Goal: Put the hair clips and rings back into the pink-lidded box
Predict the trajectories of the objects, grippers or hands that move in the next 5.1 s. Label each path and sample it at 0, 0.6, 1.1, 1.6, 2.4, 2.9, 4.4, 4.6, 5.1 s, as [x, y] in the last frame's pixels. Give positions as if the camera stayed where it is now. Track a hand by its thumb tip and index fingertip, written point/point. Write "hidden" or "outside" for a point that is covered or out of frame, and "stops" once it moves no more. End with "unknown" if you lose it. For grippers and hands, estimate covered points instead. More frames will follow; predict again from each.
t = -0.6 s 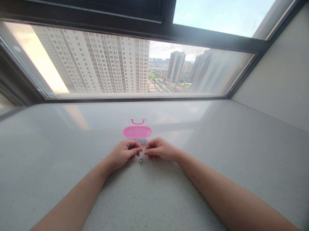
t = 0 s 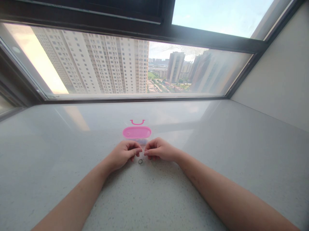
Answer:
small pale ring: [145, 153] [145, 153] [144, 151] [145, 150] [145, 148] stops
right hand: [145, 154]/[147, 156] [144, 154]/[146, 156] [145, 152]/[147, 154] [145, 150]/[147, 152] [145, 148]/[147, 150] stops

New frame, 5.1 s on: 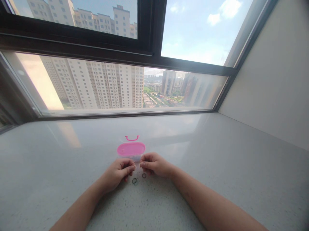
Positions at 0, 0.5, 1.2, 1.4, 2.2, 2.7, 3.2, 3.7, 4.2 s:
left hand: [137, 167]/[133, 172] [137, 166]/[133, 171] [136, 167]/[134, 172] [136, 167]/[134, 171] [135, 167]/[134, 171] [136, 168]/[135, 172] [137, 168]/[136, 173] [138, 168]/[139, 172] [138, 169]/[136, 174]
right hand: [140, 165]/[143, 167] [140, 164]/[143, 166] [140, 166]/[142, 167] [140, 166]/[142, 167] [140, 166]/[142, 167] [139, 167]/[141, 169] [139, 169]/[141, 169] [139, 169]/[139, 171] [139, 172]/[140, 171]

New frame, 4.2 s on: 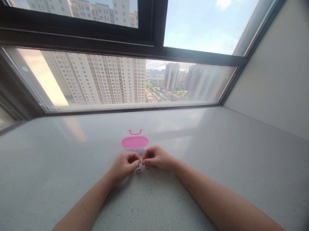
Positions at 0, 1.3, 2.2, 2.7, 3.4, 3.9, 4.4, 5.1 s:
small pale ring: [142, 162] [148, 143] stops
left hand: [141, 161]/[140, 165] [142, 164]/[140, 168] [142, 164]/[140, 168] [142, 164]/[141, 167] [139, 171]/[142, 170] [138, 170]/[140, 170] [138, 165]/[141, 165] [140, 166]/[140, 167]
right hand: [142, 163]/[143, 163] [148, 143]/[149, 145] [148, 144]/[148, 145] [150, 143]/[149, 144] [152, 168]/[145, 169] [153, 168]/[148, 170] [147, 161]/[144, 162] [144, 166]/[142, 165]

